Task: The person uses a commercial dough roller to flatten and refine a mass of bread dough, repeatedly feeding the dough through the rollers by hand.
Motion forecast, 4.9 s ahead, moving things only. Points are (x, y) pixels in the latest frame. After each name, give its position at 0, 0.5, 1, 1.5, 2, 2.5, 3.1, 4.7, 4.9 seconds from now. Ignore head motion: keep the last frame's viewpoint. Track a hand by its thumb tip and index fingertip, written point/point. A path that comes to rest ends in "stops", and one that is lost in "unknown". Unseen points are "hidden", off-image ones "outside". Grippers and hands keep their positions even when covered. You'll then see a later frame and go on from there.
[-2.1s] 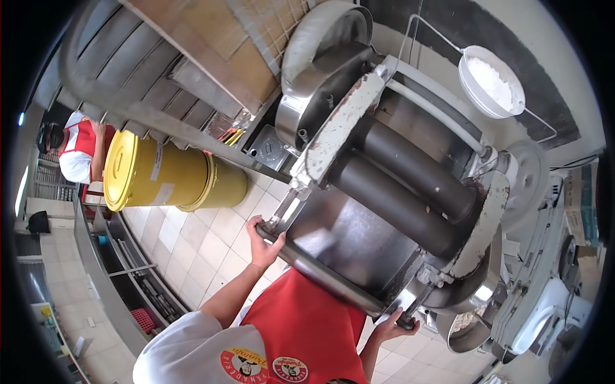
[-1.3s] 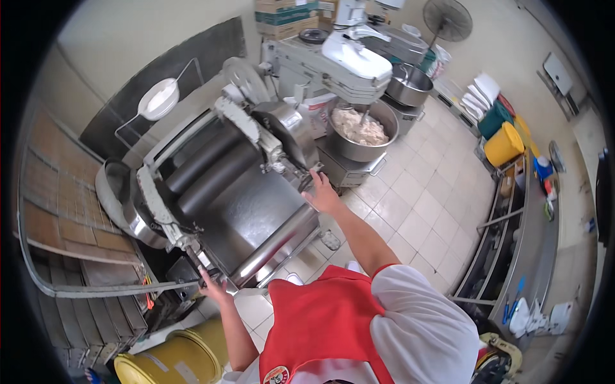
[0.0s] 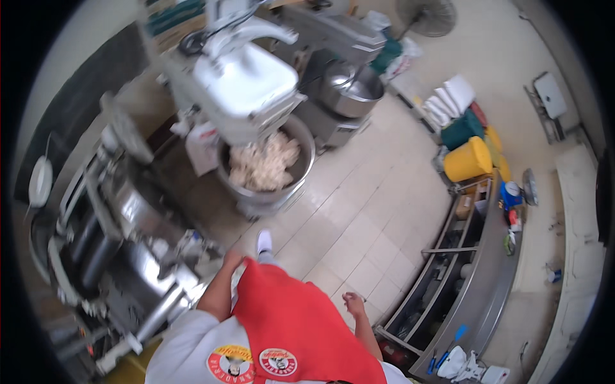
left hand: (245, 255)/(244, 256) (239, 219)/(239, 221) (252, 215)/(252, 220) (313, 175)/(310, 180) (312, 254)/(313, 260) (268, 271)/(268, 273) (252, 197)/(249, 197) (253, 249)/(247, 249) (290, 297)/(288, 301)
right hand: (343, 297)/(347, 296) (348, 265)/(353, 265) (377, 207)/(380, 209) (390, 214)/(389, 217) (398, 203)/(397, 205) (357, 199)/(356, 196) (300, 180)/(303, 178) (299, 191)/(296, 183) (295, 206)/(294, 194)

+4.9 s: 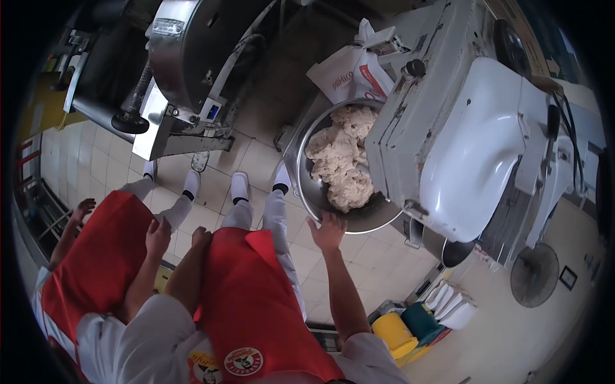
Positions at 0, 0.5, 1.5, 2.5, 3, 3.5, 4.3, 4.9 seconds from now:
left hand: (209, 230)/(204, 227) (236, 188)/(234, 184) (314, 158)/(307, 140) (235, 177)/(227, 166) (237, 173)/(229, 161) (273, 162)/(264, 146) (305, 141)/(301, 135) (310, 140)/(303, 135)
right hand: (307, 220)/(322, 211) (305, 199)/(312, 199) (324, 213)/(332, 209) (314, 180)/(316, 167) (342, 175)/(334, 165) (321, 186)/(327, 176) (387, 181)/(392, 181) (383, 166)/(391, 164)

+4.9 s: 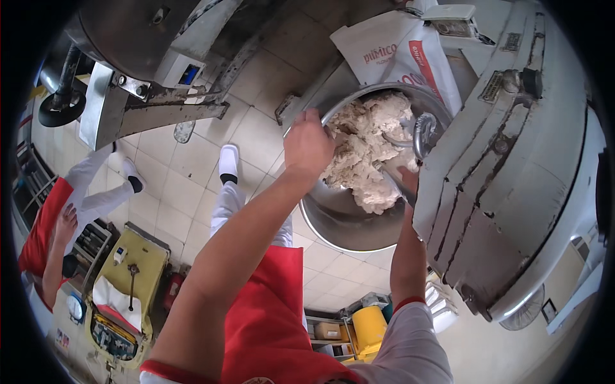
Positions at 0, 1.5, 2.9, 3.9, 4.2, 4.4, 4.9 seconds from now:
smaller piece of bread dough: hidden (342, 199) (346, 212) (344, 254) (360, 341) hidden hidden
left hand: (324, 129)/(315, 119) (324, 128)/(314, 113) (341, 218)/(327, 196) (325, 282)/(330, 245) outside/(339, 374) unknown
right hand: (401, 169)/(409, 168) (341, 178)/(354, 167) (361, 226)/(372, 206) (376, 253)/(362, 227) (364, 299)/(385, 249) outside/(513, 170) unknown

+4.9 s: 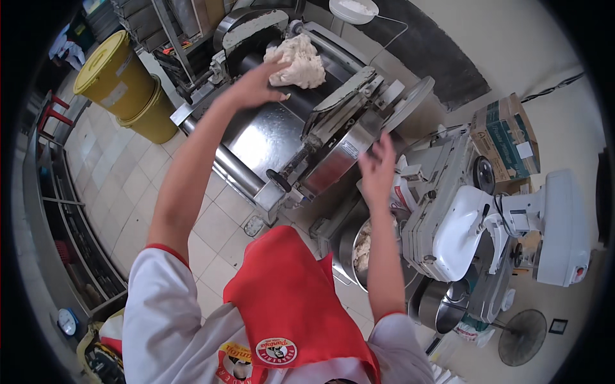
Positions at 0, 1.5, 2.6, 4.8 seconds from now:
large mass of bread dough: (362, 250) (379, 242) (359, 254) (370, 258)
left hand: (285, 96)/(292, 66) (375, 242)/(379, 232) (390, 231)/(387, 229) (382, 236)/(383, 235)
right hand: (363, 156)/(386, 138) (375, 264)/(378, 262) (404, 264)/(399, 260) (383, 255)/(382, 252)

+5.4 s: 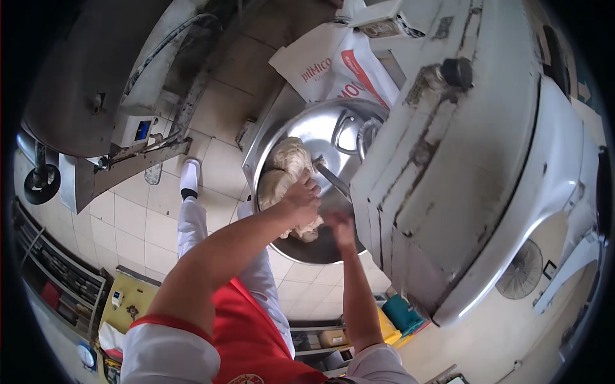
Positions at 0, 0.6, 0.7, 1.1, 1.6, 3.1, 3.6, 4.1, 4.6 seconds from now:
large mass of bread dough: (288, 184) (286, 184) (285, 184) (287, 192) (291, 190) (323, 272) hidden hidden hidden
left hand: (311, 211)/(311, 204) (311, 196)/(310, 190) (311, 195)/(310, 189) (309, 203)/(317, 188) (293, 186)/(315, 178) (295, 299)/(317, 278) unknown
right hand: (330, 216)/(331, 211) (317, 172)/(319, 159) (316, 174)/(319, 163) (318, 194)/(306, 194) (294, 199)/(311, 191) (334, 282)/(355, 263) unknown

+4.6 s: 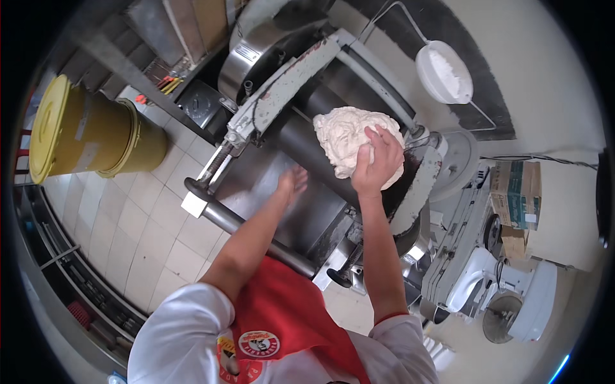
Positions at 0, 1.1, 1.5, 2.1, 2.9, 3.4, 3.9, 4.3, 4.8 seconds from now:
large mass of bread dough: (354, 142) (308, 174) (263, 210) (247, 235) (248, 234) (246, 229) (250, 229) (298, 184) (325, 158)
smaller piece of bread dough: hidden hidden hidden (300, 158) (296, 180) hidden hidden hidden hidden
left hand: (293, 164)/(301, 164) (278, 185)/(300, 188) (234, 227)/(249, 228) (234, 248)/(231, 240) (236, 243)/(230, 232) (231, 234)/(240, 238) (243, 234)/(247, 238) (293, 164)/(305, 178) (366, 91)/(353, 116)
right hand: (357, 145)/(363, 130) (319, 208)/(303, 199) (273, 248)/(283, 241) (309, 176)/(323, 168) (314, 185)/(321, 174) (235, 259)/(244, 236) (273, 249)/(260, 242) (348, 196)/(326, 186) (369, 110)/(366, 123)

